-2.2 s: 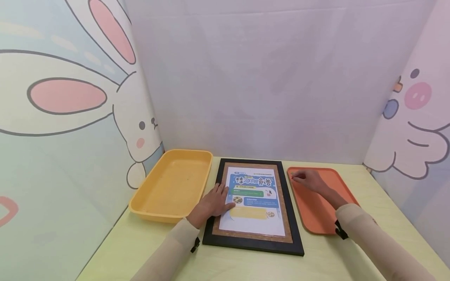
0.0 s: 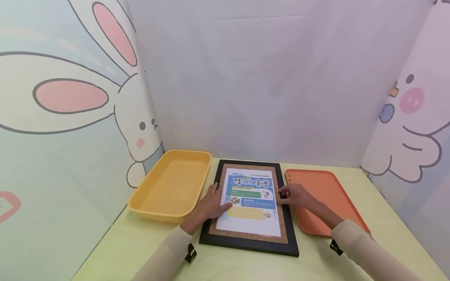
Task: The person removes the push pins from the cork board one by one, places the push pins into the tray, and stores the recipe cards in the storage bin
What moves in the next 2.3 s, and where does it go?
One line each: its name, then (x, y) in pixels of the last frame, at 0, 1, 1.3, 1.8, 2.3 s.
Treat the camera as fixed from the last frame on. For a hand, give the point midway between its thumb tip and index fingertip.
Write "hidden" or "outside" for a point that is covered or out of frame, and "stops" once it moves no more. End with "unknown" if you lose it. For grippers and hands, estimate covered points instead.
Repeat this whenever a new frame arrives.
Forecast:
laminated recipe card: (248, 201) (249, 200) (248, 197) (240, 182) (196, 171)
left hand: (226, 197) (223, 192) (222, 187) (210, 177) (167, 167)

